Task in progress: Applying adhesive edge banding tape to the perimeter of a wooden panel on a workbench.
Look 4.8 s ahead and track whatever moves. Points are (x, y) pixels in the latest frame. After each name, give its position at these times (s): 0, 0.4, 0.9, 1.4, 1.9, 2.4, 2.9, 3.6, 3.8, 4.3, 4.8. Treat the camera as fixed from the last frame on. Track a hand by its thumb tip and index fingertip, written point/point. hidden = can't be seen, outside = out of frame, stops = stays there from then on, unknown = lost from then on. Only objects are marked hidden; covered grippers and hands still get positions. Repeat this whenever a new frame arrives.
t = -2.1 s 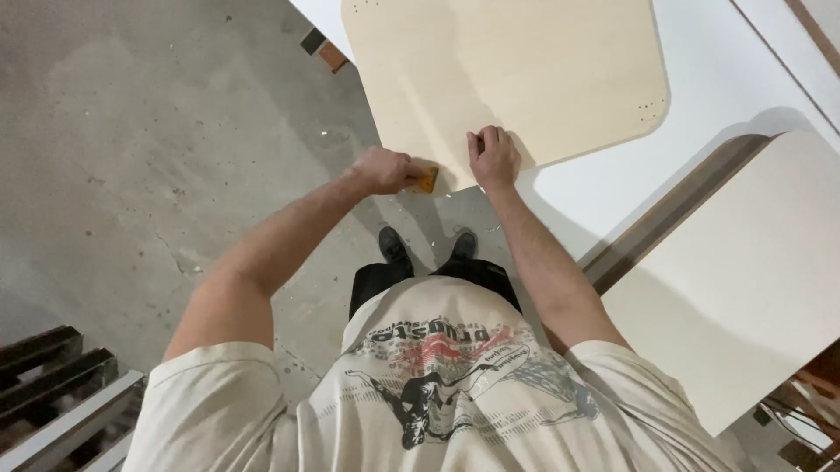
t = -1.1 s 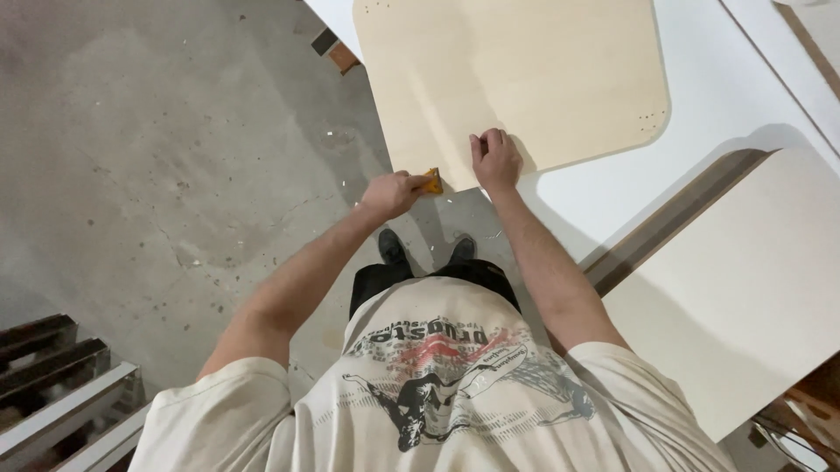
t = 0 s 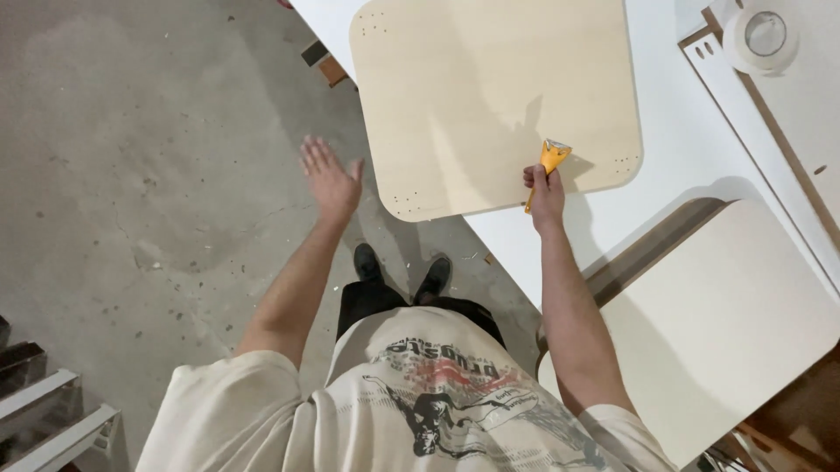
light wooden panel with rounded corners: (493, 92) (493, 92) (493, 92) (493, 92) (482, 83) (451, 25) (448, 40) (452, 71) stops
yellow razor scraper: (549, 161) (550, 161) (549, 160) (537, 169) (627, 158) (528, 183) (480, 187) (494, 195) (490, 188) stops
left hand: (361, 160)/(321, 141) (422, 140)/(386, 103) (429, 103)/(395, 66) (376, 238)/(368, 244) (376, 185)/(372, 190) (312, 66)/(293, 64) (326, 68)/(290, 44) (413, 147)/(389, 90) stops
right hand: (539, 163)/(529, 168) (539, 165)/(529, 171) (538, 165)/(529, 170) (517, 168)/(525, 177) (616, 164)/(625, 168) (521, 189)/(532, 178) (476, 196)/(491, 179) (490, 200)/(492, 182) (489, 192)/(483, 177) stops

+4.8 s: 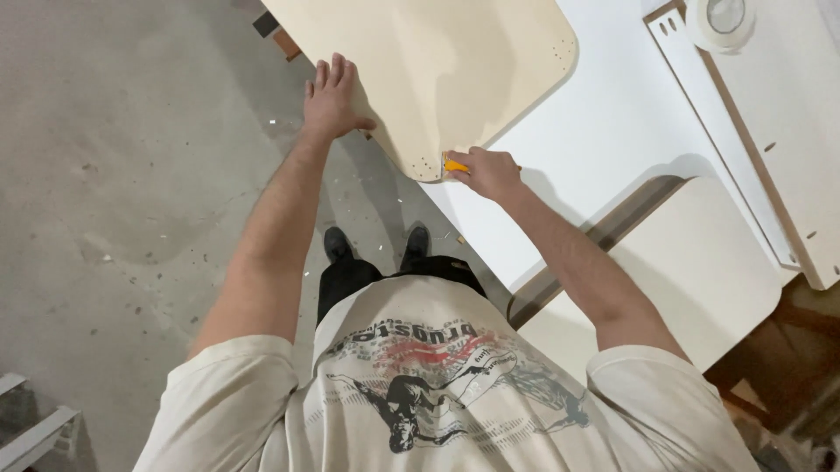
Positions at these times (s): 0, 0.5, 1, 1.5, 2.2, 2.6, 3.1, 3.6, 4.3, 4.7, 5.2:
yellow razor scraper: (455, 165) (451, 176) (446, 170) (436, 163) (441, 171) (427, 168) (429, 169) (418, 186) (424, 185) (427, 171) (430, 158)
right hand: (450, 172)/(449, 156) (446, 181)/(451, 165) (438, 173)/(447, 160) (426, 166)/(433, 151) (433, 175)/(437, 158) (417, 171)/(427, 158) (423, 174)/(433, 158) (411, 182)/(424, 180) (413, 184)/(430, 172) (413, 174)/(419, 161) (426, 163)/(419, 153)

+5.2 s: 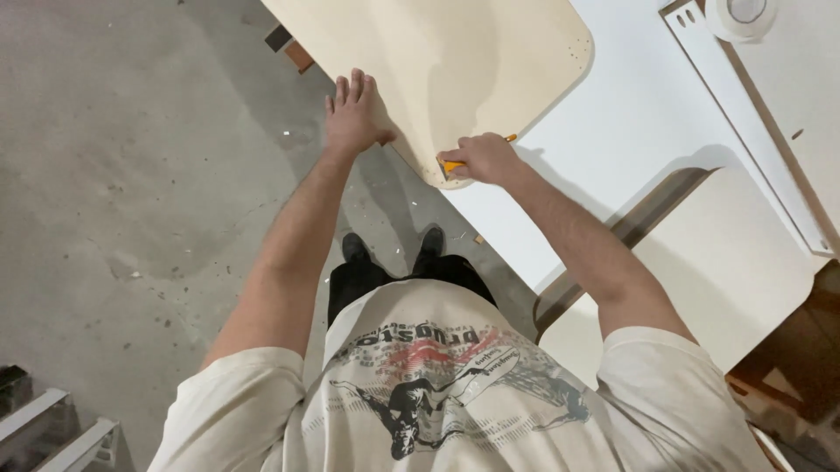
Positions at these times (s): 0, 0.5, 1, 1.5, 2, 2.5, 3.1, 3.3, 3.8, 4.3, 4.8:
yellow razor scraper: (454, 165) (514, 127) (479, 165) (444, 173) (496, 127) (527, 112) (484, 131) (416, 172) (415, 166) (431, 174) (440, 174)
left hand: (394, 135)/(366, 76) (407, 115)/(391, 77) (286, 250)/(283, 254) (314, 288)/(302, 295) (341, 249)/(336, 248) (493, 116)/(485, 91) (352, 196)/(341, 214) (431, 207)/(408, 164) (408, 172)/(416, 159) (429, 184)/(423, 177) (436, 181)/(435, 172)
right hand: (451, 170)/(443, 161) (514, 133)/(515, 114) (477, 175)/(465, 159) (438, 186)/(428, 168) (480, 116)/(483, 121) (518, 103)/(506, 117) (494, 122)/(483, 136) (404, 181)/(409, 185) (494, 138)/(502, 122) stops

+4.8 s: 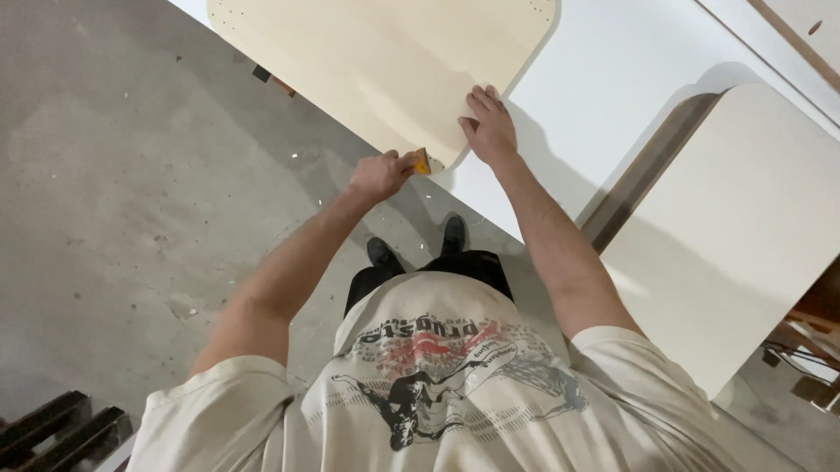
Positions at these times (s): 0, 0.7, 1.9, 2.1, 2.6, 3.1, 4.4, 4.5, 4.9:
light wooden panel with rounded corners: (383, 31) (383, 31) (383, 31) (383, 31) (383, 31) (383, 31) (378, 5) (381, 14) (376, 32)
yellow razor scraper: (419, 164) (429, 159) (338, 183) (326, 207) (365, 201) (454, 230) (524, 45) (510, 81) (441, 168)
left hand: (416, 171)/(415, 163) (424, 169)/(424, 158) (337, 191)/(333, 180) (323, 216)/(318, 204) (371, 208)/(367, 207) (438, 175)/(454, 147) (313, 111)/(307, 112) (295, 85)/(277, 83) (333, 121)/(312, 86)
right hand: (460, 119)/(470, 97) (460, 120)/(469, 96) (392, 233)/(400, 181) (395, 203)/(395, 167) (350, 201)/(356, 195) (443, 233)/(440, 245) (520, 59)/(531, 51) (505, 92)/(515, 91) (428, 175)/(447, 165)

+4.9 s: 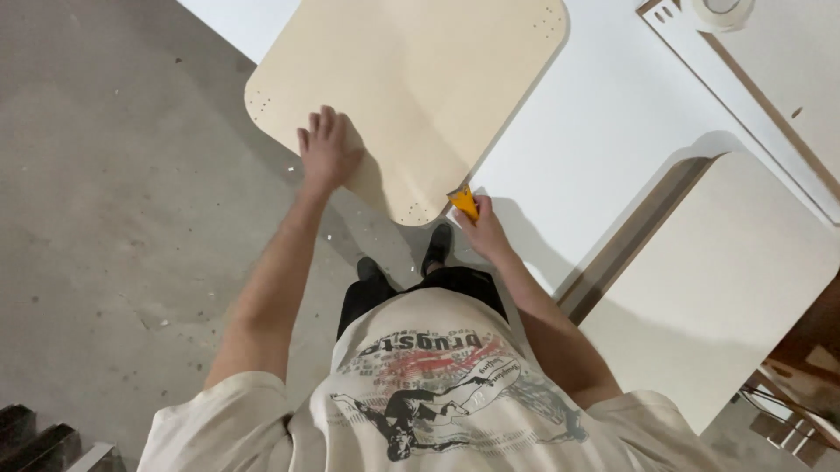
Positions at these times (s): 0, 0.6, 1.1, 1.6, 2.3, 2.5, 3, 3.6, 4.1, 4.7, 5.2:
yellow razor scraper: (465, 205) (445, 214) (444, 209) (436, 209) (427, 215) (428, 213) (418, 223) (409, 222) (411, 221) (498, 184) (453, 183)
left hand: (360, 149)/(342, 113) (355, 171)/(343, 171) (354, 169)/(341, 173) (354, 168)/(341, 172) (352, 170)/(339, 173) (350, 169)/(337, 172) (350, 169)/(339, 171) (348, 171)/(337, 172) (348, 167)/(336, 170) (485, 193)/(470, 163) (333, 268)/(321, 274)
right hand: (453, 211)/(469, 201) (443, 220)/(439, 206) (438, 218)/(433, 201) (429, 218)/(426, 203) (419, 225)/(422, 205) (420, 221)/(423, 203) (410, 228)/(420, 211) (400, 227)/(414, 212) (402, 227)/(415, 211) (498, 190)/(506, 175) (446, 193)/(447, 179)

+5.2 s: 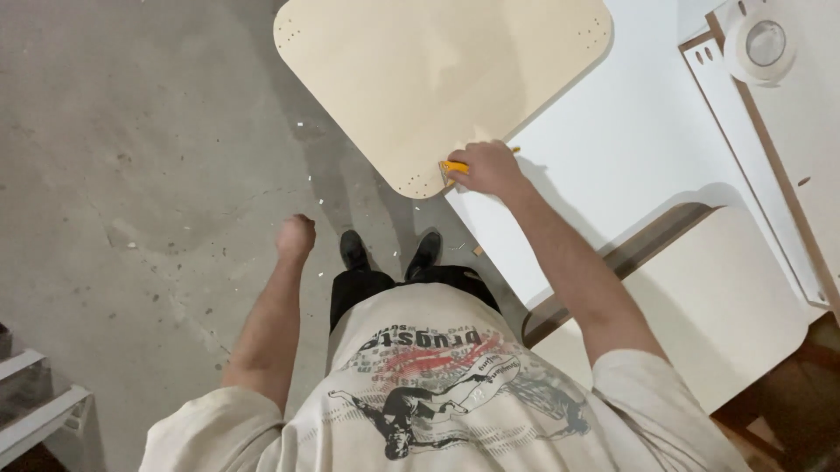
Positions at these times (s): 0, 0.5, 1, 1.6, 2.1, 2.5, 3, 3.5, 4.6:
yellow razor scraper: (457, 167) (433, 141) (421, 151) (435, 171) (491, 115) (411, 170) (380, 182) (404, 187) (401, 172)
left hand: (317, 225)/(302, 228) (356, 171)/(357, 176) (364, 150)/(361, 153) (364, 150)/(361, 154) (443, 252)/(448, 215) (401, 194)/(400, 156) (373, 189)/(387, 173) (399, 196)/(410, 183) (398, 189)/(392, 165)
right hand: (447, 174)/(452, 162) (405, 176)/(431, 161) (395, 181)/(415, 167) (411, 188)/(435, 174) (496, 121)/(496, 127) (394, 176)/(396, 171) (451, 163)/(467, 144) (458, 157)/(468, 142) (455, 185)/(441, 195)

